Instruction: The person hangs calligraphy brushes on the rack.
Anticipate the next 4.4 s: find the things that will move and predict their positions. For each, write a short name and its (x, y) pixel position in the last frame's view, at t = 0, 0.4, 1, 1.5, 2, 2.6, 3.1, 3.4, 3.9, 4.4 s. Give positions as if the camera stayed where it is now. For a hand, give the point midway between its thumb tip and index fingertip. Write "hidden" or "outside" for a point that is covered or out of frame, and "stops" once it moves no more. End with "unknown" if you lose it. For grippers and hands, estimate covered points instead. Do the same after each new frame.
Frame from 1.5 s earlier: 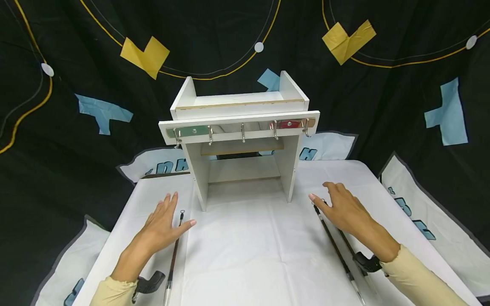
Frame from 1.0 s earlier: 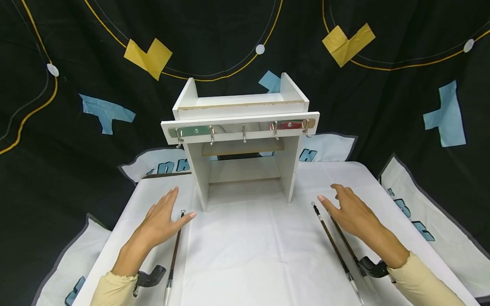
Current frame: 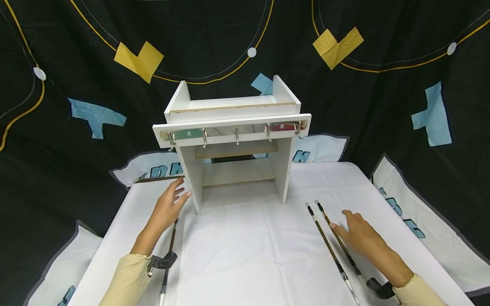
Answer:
calligraphy brush with light brown handle: (339, 241) (339, 241) (339, 241) (339, 241) (339, 241) (339, 241) (342, 239) (344, 227) (339, 208) (334, 199)
right hand: (331, 217) (333, 227) (332, 230) (330, 231) (328, 233) (328, 232) (331, 229) (331, 219) (330, 202) (324, 196)

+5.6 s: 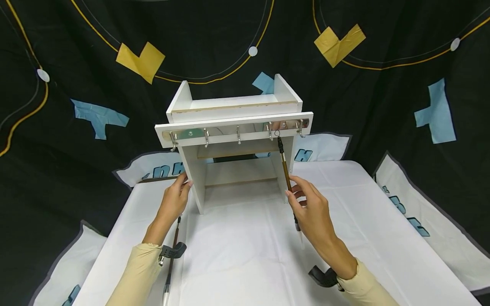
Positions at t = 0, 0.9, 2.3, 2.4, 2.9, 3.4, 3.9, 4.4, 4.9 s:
calligraphy brush with light brown handle: (290, 189) (284, 191) (274, 181) (274, 180) (272, 177) stops
right hand: (281, 184) (275, 187) (267, 184) (266, 184) (265, 180) stops

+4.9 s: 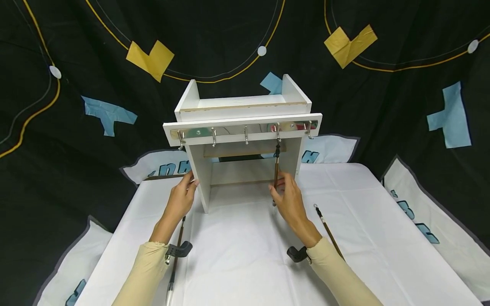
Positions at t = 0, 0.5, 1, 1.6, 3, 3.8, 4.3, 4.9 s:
right hand: (267, 180) (273, 183) (292, 190) (314, 205) (324, 232) stops

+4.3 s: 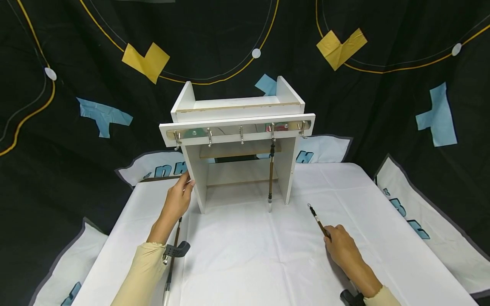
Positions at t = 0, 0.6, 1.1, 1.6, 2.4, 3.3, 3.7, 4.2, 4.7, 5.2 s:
calligraphy brush with brown handle and white band: (337, 250) (337, 250) (340, 239) (329, 225) (294, 211) (269, 198) (265, 199) (262, 198) (260, 197) (258, 195)
right hand: (318, 233) (319, 232) (322, 222) (315, 210) (283, 198) (258, 188) (253, 187) (251, 187) stops

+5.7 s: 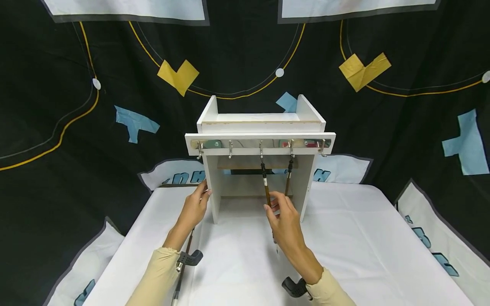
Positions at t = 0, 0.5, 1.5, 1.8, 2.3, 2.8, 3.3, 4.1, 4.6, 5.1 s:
calligraphy brush with brown handle and white band: (269, 207) (267, 201) (262, 194) stops
right hand: (261, 199) (259, 198) (254, 193) (254, 192) (254, 190) (253, 190) (255, 189) (306, 177) (303, 181) (302, 182)

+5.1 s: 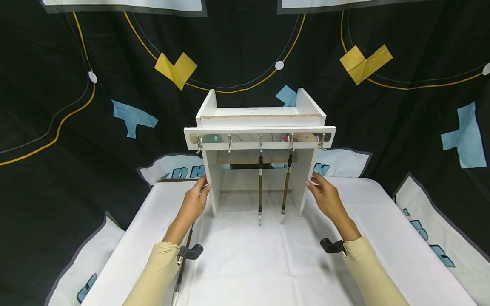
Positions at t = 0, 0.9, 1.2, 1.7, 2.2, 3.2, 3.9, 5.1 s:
calligraphy brush with dark red-brown handle: (185, 260) (185, 260) (185, 260) (185, 260) (185, 260) (185, 260) (182, 257) (187, 231)
left hand: (204, 179) (203, 191) (195, 200) (186, 219) (187, 232) (185, 235) (183, 235) (188, 206)

